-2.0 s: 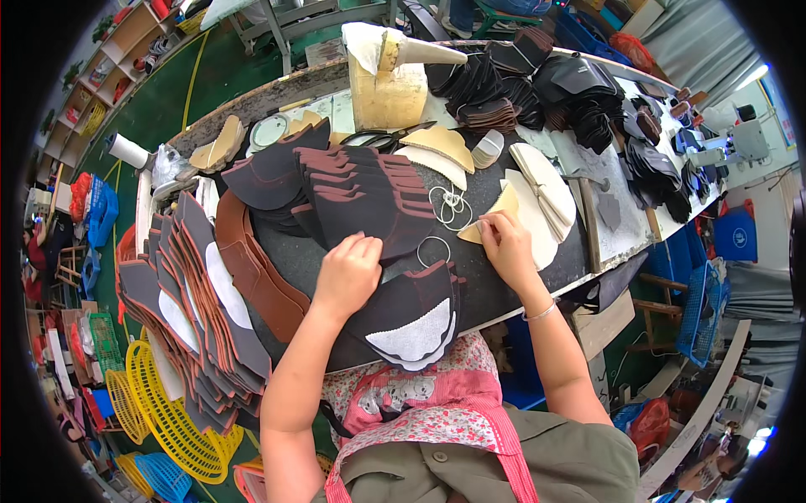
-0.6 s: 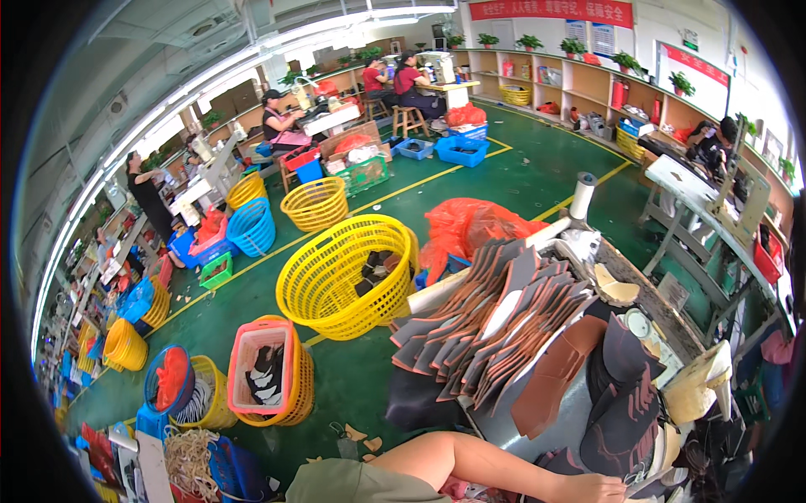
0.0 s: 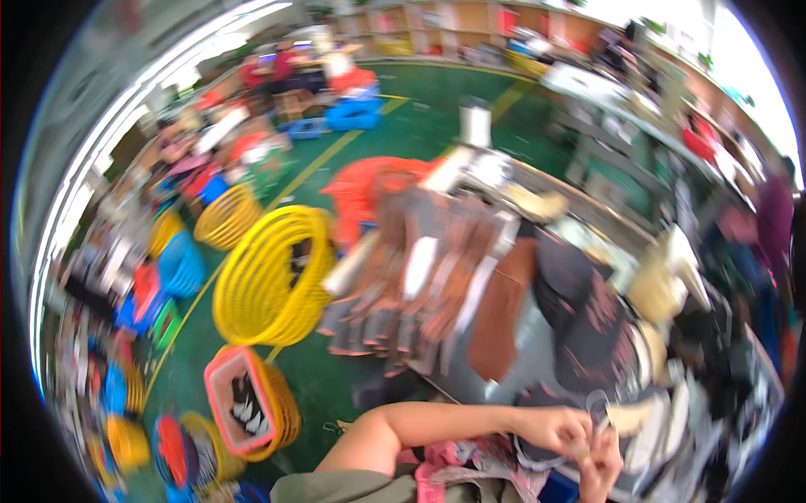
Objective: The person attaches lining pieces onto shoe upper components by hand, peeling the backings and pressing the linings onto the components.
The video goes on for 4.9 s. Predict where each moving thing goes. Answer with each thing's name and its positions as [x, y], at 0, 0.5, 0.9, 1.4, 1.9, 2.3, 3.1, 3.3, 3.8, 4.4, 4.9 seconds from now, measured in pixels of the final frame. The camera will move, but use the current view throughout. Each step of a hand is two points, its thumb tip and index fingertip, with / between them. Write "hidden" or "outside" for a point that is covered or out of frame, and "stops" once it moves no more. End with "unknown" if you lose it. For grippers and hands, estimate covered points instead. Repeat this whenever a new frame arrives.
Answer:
white scalloped lining piece: [602, 434] [554, 455] [547, 470] [553, 451] [531, 438] [535, 435] hidden hidden hidden hidden hidden
white scalloped lining piece: hidden [629, 413] [629, 413] [629, 413] [629, 413] [629, 413] [631, 417] [598, 426] [576, 435] [572, 445] [551, 441]
black shoe upper: hidden [599, 362] [599, 362] [599, 362] [599, 362] [599, 362] [595, 415] [610, 410] stops
tan backing paper: hidden hidden hidden hidden hidden hidden hidden hidden [587, 451] [569, 498] hidden
left hand: [570, 459]/[568, 455] [547, 431]/[556, 438] [547, 475]/[546, 464] [533, 438]/[530, 439] [529, 426]/[517, 422] [535, 460]/[551, 418] [540, 443]/[558, 435] [549, 463]/[564, 445] [562, 423]/[561, 432] [542, 427]/[540, 448] [528, 428]/[538, 408]
right hand: [583, 454]/[584, 456] [584, 482]/[594, 485] [548, 474]/[559, 467] [569, 451]/[572, 437] [544, 441]/[555, 447] [528, 447]/[542, 438] [630, 455]/[626, 456] [590, 454]/[589, 463] [609, 458]/[605, 456] [581, 480]/[582, 480] [558, 448]/[566, 454]

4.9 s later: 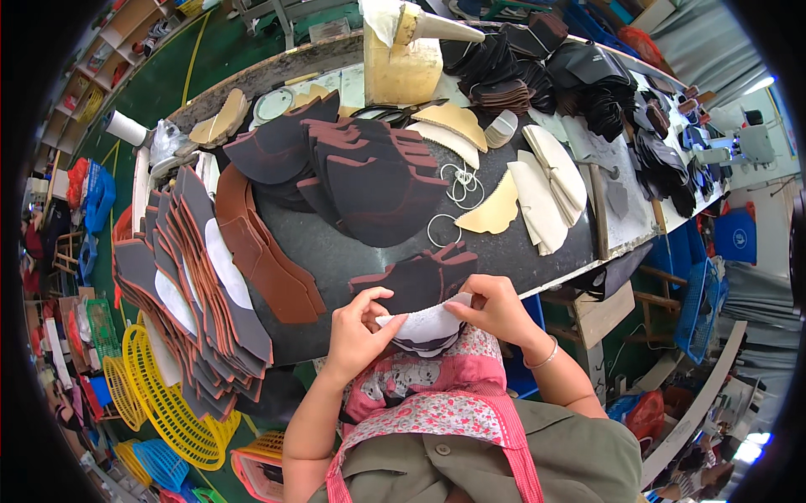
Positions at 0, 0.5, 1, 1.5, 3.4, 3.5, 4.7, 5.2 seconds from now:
white scalloped lining piece: [494, 211] [494, 211] [493, 201] [493, 205] [390, 343] [404, 346] [429, 319] [429, 319]
black shoe upper: [387, 206] [387, 206] [387, 206] [414, 255] [421, 285] [421, 285] [421, 285] hidden
black shoe upper: hidden hidden hidden [384, 195] [384, 195] [384, 195] [384, 195] [395, 237]
left hand: [401, 320]/[390, 294] [400, 320]/[387, 299] [395, 261]/[380, 247] [407, 295]/[418, 272] [378, 324]/[408, 343] [399, 337]/[419, 344] [400, 271]/[377, 251] [403, 277]/[411, 258]
right hand: [453, 305]/[468, 302] [444, 306]/[474, 300] [468, 226]/[480, 217] [480, 216]/[487, 218] [496, 309]/[502, 297] [490, 323]/[494, 302] [462, 231]/[472, 217] [478, 220]/[480, 220]

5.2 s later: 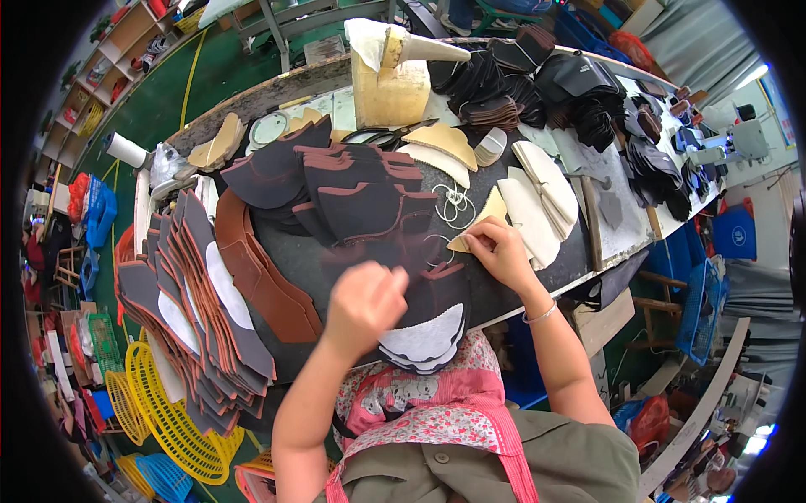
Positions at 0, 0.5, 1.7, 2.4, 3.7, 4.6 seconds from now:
white scalloped lining piece: [484, 223] [481, 224] [458, 313] [422, 333] [415, 345] [416, 342]
white scalloped lining piece: hidden hidden [481, 250] [481, 250] [481, 250] [498, 232]
black shoe upper: [384, 262] [395, 317] [400, 305] stops
left hand: [396, 298]/[403, 280] [472, 285]/[464, 250] [441, 348]/[447, 338] [394, 331]/[396, 329] [395, 345]/[378, 346] [374, 263]/[377, 247]
right hand: [469, 238]/[471, 238] [487, 236]/[489, 239] [453, 350]/[461, 348] [489, 333]/[502, 316] [432, 329]/[448, 315] [547, 255]/[537, 259]

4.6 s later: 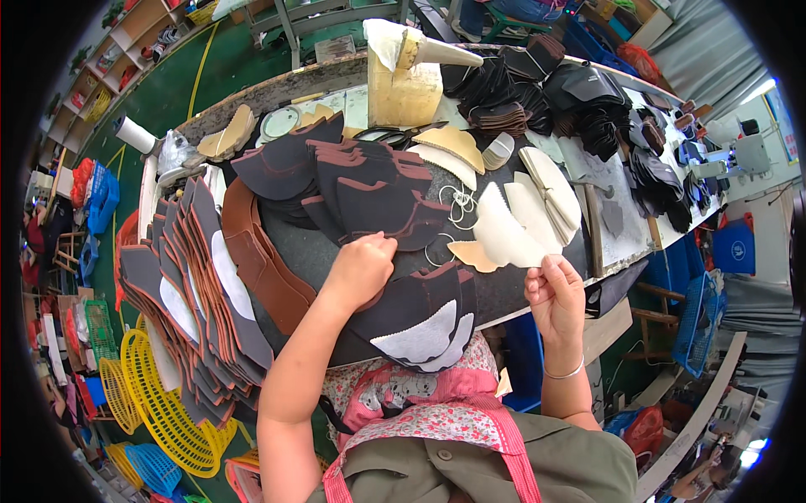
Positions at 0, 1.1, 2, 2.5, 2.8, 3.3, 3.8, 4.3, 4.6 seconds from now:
white scalloped lining piece: [506, 234] [432, 338] [415, 339] [424, 337] [428, 336] [428, 336] hidden hidden hidden
white scalloped lining piece: [472, 255] [472, 255] [472, 255] [472, 255] [484, 243] [485, 246] [482, 252] [484, 237] [506, 290]
black shoe upper: [390, 216] [416, 295] [416, 295] [416, 295] [416, 295] [416, 295] hidden hidden hidden
black shoe upper: hidden [374, 202] [374, 202] [374, 202] [374, 202] [380, 213] [399, 312] [421, 308] [421, 308]
left hand: [383, 259]/[387, 242] [406, 342]/[418, 337] [396, 335]/[380, 317] [407, 334]/[390, 318] [401, 317]/[383, 301] [381, 257]/[392, 240] [473, 317]/[466, 282] [475, 282]/[469, 261] [468, 326]/[469, 305]
right hand: [552, 258]/[543, 261] [496, 309]/[492, 317] [446, 321]/[466, 323] [450, 297]/[476, 294] [456, 255]/[472, 241] [481, 242]/[483, 244] [479, 245]/[479, 250] [507, 277]/[494, 269] [477, 316]/[485, 319]

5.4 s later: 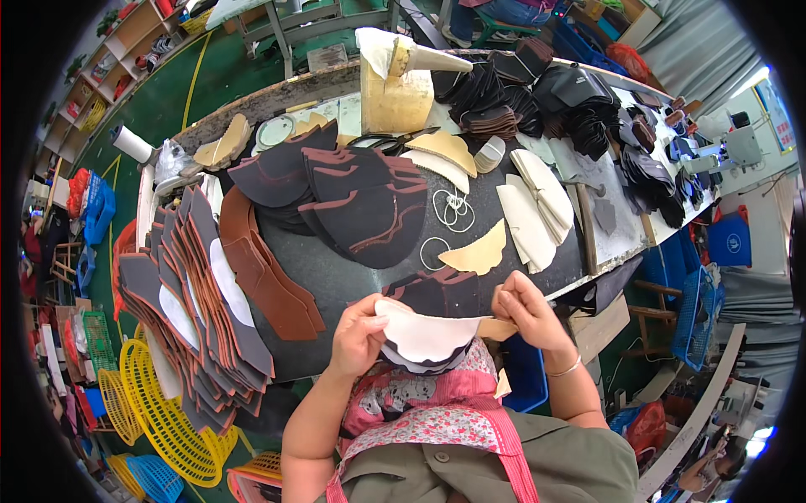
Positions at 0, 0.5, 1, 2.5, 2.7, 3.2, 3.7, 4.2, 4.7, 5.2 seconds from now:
white scalloped lining piece: [426, 334] [447, 356] [504, 308] [429, 345] [429, 345] hidden hidden hidden hidden hidden
white scalloped lining piece: [479, 253] [479, 253] [479, 253] [465, 288] [502, 239] [443, 307] [436, 350] [435, 372] [427, 347] [436, 342]
black shoe upper: [370, 226] [370, 226] [370, 226] [370, 226] [369, 222] [413, 304] stops
tan backing paper: [496, 328] [444, 341] [369, 354] hidden hidden hidden hidden hidden hidden hidden
left hand: [379, 321]/[401, 314] [463, 384]/[448, 355] [350, 344]/[353, 345] [400, 280]/[387, 253] [381, 263]/[381, 245] [458, 366]/[444, 342] [419, 345]/[423, 357] [425, 381]/[431, 367] [409, 347]/[397, 333] [406, 339]/[389, 325]
right hand: [501, 294]/[506, 302] [450, 376]/[460, 347] [533, 307]/[504, 292] [512, 283]/[506, 289] [547, 272]/[538, 272] [466, 340]/[475, 343] [487, 317]/[485, 326] [471, 375]/[468, 346] [449, 331]/[465, 322] [449, 269]/[464, 247]

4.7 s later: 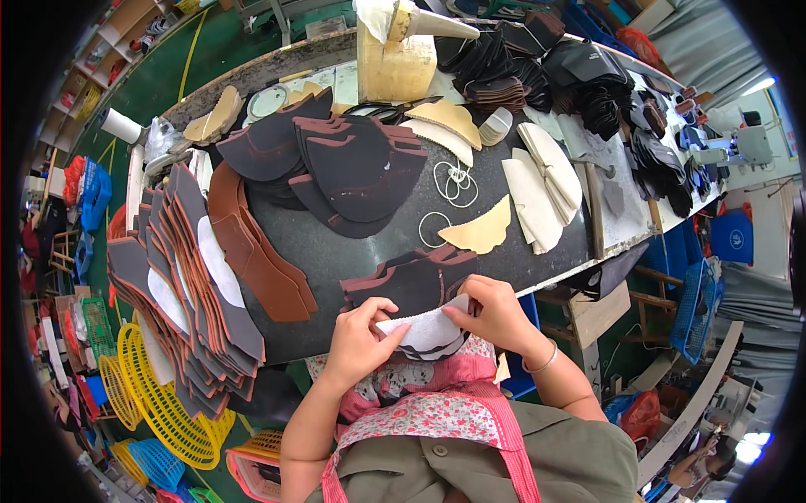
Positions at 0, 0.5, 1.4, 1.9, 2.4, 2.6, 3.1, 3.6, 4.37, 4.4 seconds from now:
white scalloped lining piece: [481, 230] [477, 224] [444, 231] [448, 285] [463, 321] [442, 316] [422, 327] [483, 327] [420, 335] [420, 336]
black shoe upper: [366, 182] [366, 182] [415, 299] [408, 287] stops
tan backing paper: hidden hidden hidden hidden hidden [464, 319] [510, 298] [410, 346] hidden hidden
left hand: [406, 328]/[393, 313] [403, 319]/[385, 305] [435, 339]/[429, 316] [449, 336]/[451, 316] [437, 363]/[444, 348] [423, 330]/[433, 318] [384, 318]/[392, 318] [377, 331]/[380, 334] [399, 328]/[384, 334] [401, 329]/[384, 332]
right hand: [448, 312]/[466, 303] [450, 246]/[466, 223] [492, 262]/[483, 255] [469, 334]/[472, 334] [453, 367]/[464, 363] [482, 328]/[486, 331] [502, 301]/[520, 293] [498, 321]/[479, 312] [439, 318]/[460, 313] [438, 319]/[459, 313]

